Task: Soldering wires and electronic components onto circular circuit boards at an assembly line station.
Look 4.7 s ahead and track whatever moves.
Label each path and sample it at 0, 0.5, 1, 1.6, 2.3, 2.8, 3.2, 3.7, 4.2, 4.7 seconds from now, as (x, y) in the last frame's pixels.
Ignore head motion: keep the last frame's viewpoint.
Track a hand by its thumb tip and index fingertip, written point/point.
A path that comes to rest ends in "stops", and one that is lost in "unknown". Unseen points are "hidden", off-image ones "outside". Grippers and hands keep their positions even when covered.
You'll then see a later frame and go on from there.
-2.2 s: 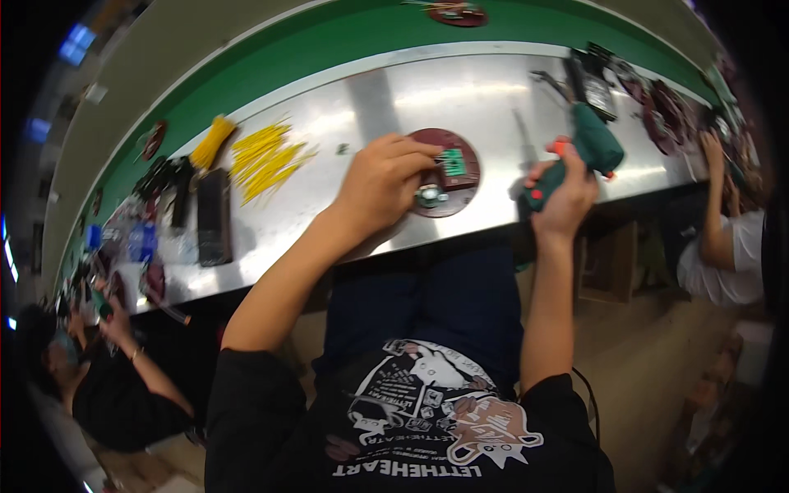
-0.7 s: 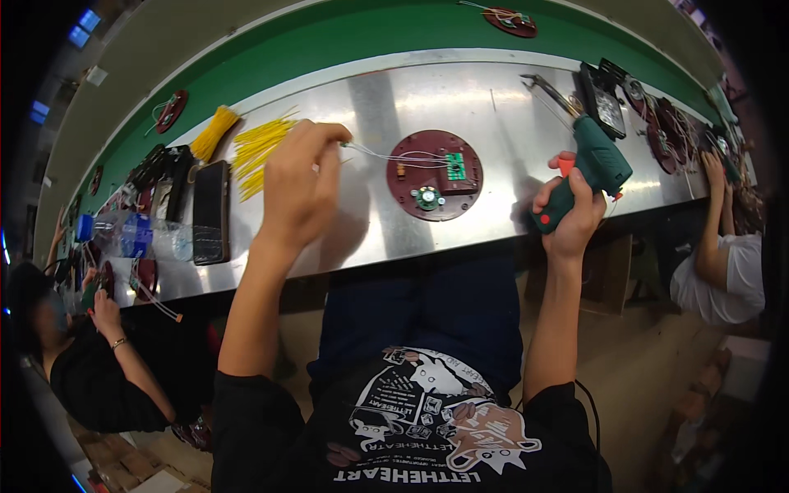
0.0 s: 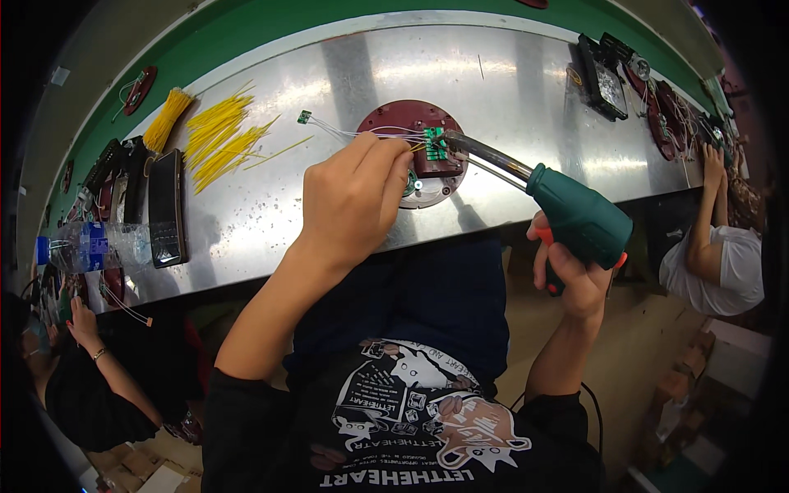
green soldering gun: (579, 216) (579, 211) (581, 206) (603, 149) (596, 204) (585, 206) (589, 201) (604, 126) (605, 129) (619, 139)
pair of yellow wires: (417, 147) (415, 148) (414, 147) (416, 148) (422, 146) (422, 147) (424, 147) (420, 151) (416, 147) (399, 76)
left hand: (407, 159)/(404, 152) (401, 157)/(399, 150) (400, 154)/(399, 147) (403, 157)/(400, 152) (398, 167)/(408, 151) (402, 165)/(407, 155) (402, 165)/(408, 154) (401, 170)/(410, 156) (401, 170)/(408, 154) (416, 166)/(421, 125)
right hand: (553, 248)/(546, 197) (553, 247)/(541, 210) (553, 242)/(545, 196) (586, 167)/(559, 156) (571, 233)/(563, 186) (558, 242)/(552, 193) (565, 237)/(555, 189) (593, 140)/(564, 134) (589, 141)/(564, 134) (596, 143)/(576, 133)

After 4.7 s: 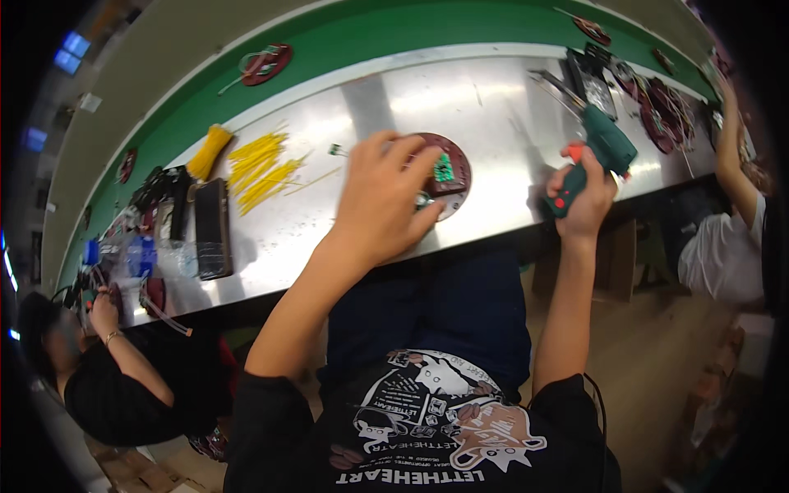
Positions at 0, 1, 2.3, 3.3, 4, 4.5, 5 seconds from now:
round maroon base with circuit board: (429, 176) (472, 31) stops
round maroon base with circuit board: (266, 64) (298, 51) (420, 189) (419, 188) (417, 186) stops
pair of yellow wires: (412, 112) (382, 32) (382, 32) hidden hidden hidden hidden
left hand: (429, 186)/(429, 152) (311, 61)/(290, 45) (413, 190)/(415, 178) (418, 203)/(425, 190) (414, 214)/(449, 185) (408, 189)/(413, 177) (411, 190)/(411, 182)

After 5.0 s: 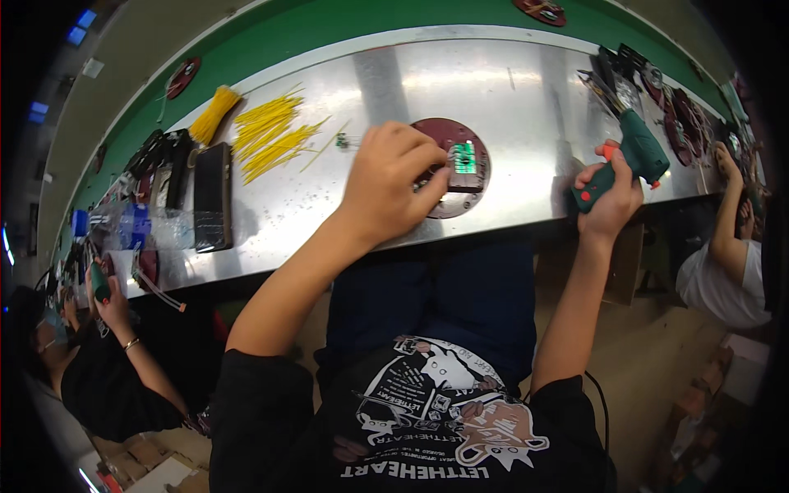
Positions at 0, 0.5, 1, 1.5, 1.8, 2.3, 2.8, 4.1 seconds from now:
green soldering gun: (641, 148) (643, 151) (641, 149) (641, 149) (648, 156) (602, 237) (598, 229) (619, 221)
pair of yellow wires: hidden hidden hidden (307, 119) (355, 109) (454, 164) stops
left hand: (440, 169)/(442, 161) (399, 142)/(399, 130) (302, 131)/(300, 126) (303, 122)/(302, 116) (342, 121)/(341, 109) (439, 171)/(441, 162) stops
right hand: (617, 151)/(606, 142) (621, 155)/(610, 143) (619, 152)/(609, 143) (618, 152)/(610, 142) (625, 169)/(613, 149) (574, 268)/(568, 226) (571, 263)/(564, 225) (595, 247)/(589, 207)

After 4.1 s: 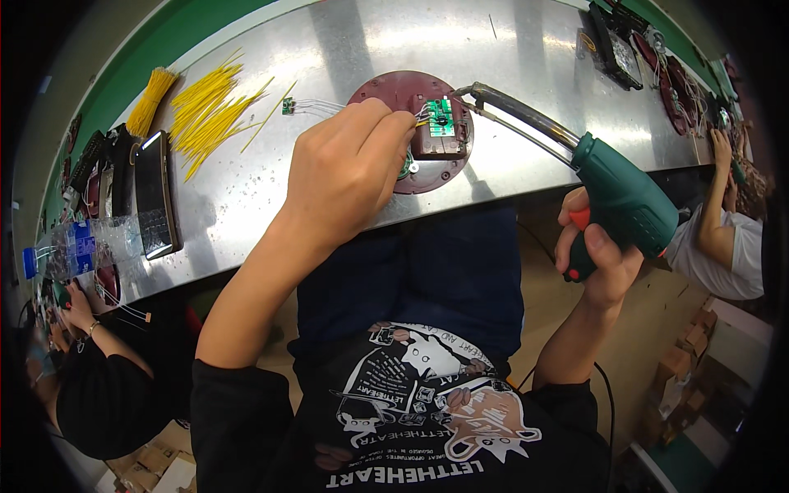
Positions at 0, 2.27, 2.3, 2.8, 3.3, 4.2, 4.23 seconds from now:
green soldering gun: (624, 195) (633, 188) (639, 181) (638, 98) (626, 94) stops
pair of yellow wires: (420, 123) (420, 124) (421, 124) (445, 113) (451, 126) (388, 148) (383, 149)
left hand: (404, 135)/(404, 124) (402, 139)/(410, 128) (402, 139)/(409, 128) (403, 139)/(410, 128) (405, 133)/(405, 127) (344, 189)/(337, 179) (339, 191)/(332, 182)
right hand: (596, 224)/(587, 175) (601, 214)/(588, 171) (605, 209)/(590, 167) (620, 108)/(591, 95) (608, 105)/(584, 95) (602, 104)/(579, 95) (602, 104)/(579, 95)

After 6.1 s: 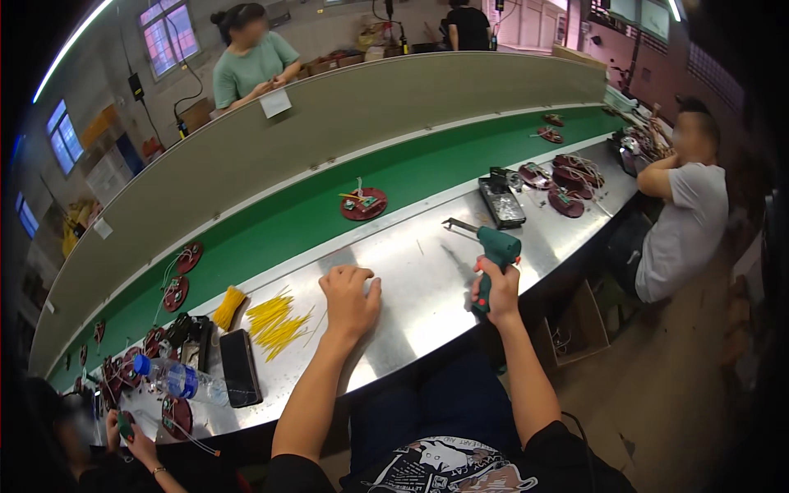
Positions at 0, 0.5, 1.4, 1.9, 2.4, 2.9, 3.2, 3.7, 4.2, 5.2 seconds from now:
round maroon base with circuit board: (175, 293) (175, 293) (175, 293) (175, 293) (175, 293) (175, 293) (175, 293) (226, 255) (315, 233) (389, 303)
round maroon base with circuit board: (187, 258) (187, 258) (187, 258) (187, 258) (187, 258) (187, 258) (187, 258) (187, 258) (187, 258) (236, 232)
left hand: (378, 284)/(373, 279) (377, 285)/(373, 280) (380, 288)/(376, 284) (380, 288)/(375, 284) (384, 292)/(379, 288) (384, 286)/(379, 282) (370, 281)/(367, 279) (245, 247)/(230, 239) (324, 239)/(314, 222) (245, 236)/(242, 232)

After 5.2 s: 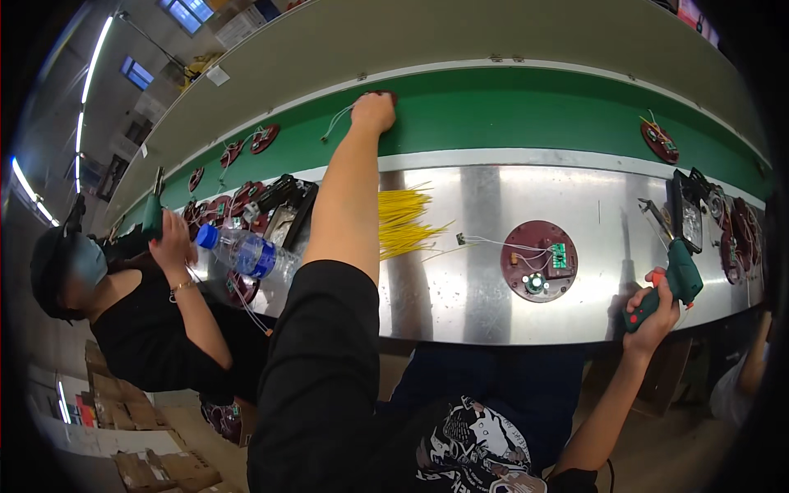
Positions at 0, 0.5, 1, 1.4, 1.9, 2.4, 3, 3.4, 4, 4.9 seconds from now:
green soldering gun: (682, 271) (676, 269) (685, 270) (685, 269) (684, 271) (666, 319) (632, 332) (630, 329) (637, 321) (666, 287)
round maroon base with circuit board: (377, 102) (298, 123) stops
pair of yellow wires: hidden hidden hidden (425, 213) (438, 215) (543, 280) (542, 261) stops
left hand: (388, 109)/(385, 105) (449, 130)/(441, 118) (419, 234)/(416, 227) (422, 222)/(423, 219) (431, 224)/(433, 220) (523, 284)/(531, 277) (532, 265)/(532, 262) stops
right hand: (663, 278)/(654, 269) (660, 276)/(654, 269) (663, 278)/(656, 270) (667, 276)/(658, 267) (666, 279)/(657, 267) (646, 334)/(647, 302) (606, 353)/(611, 319) (604, 351)/(609, 321) (612, 344)/(616, 312) (647, 303)/(636, 292)

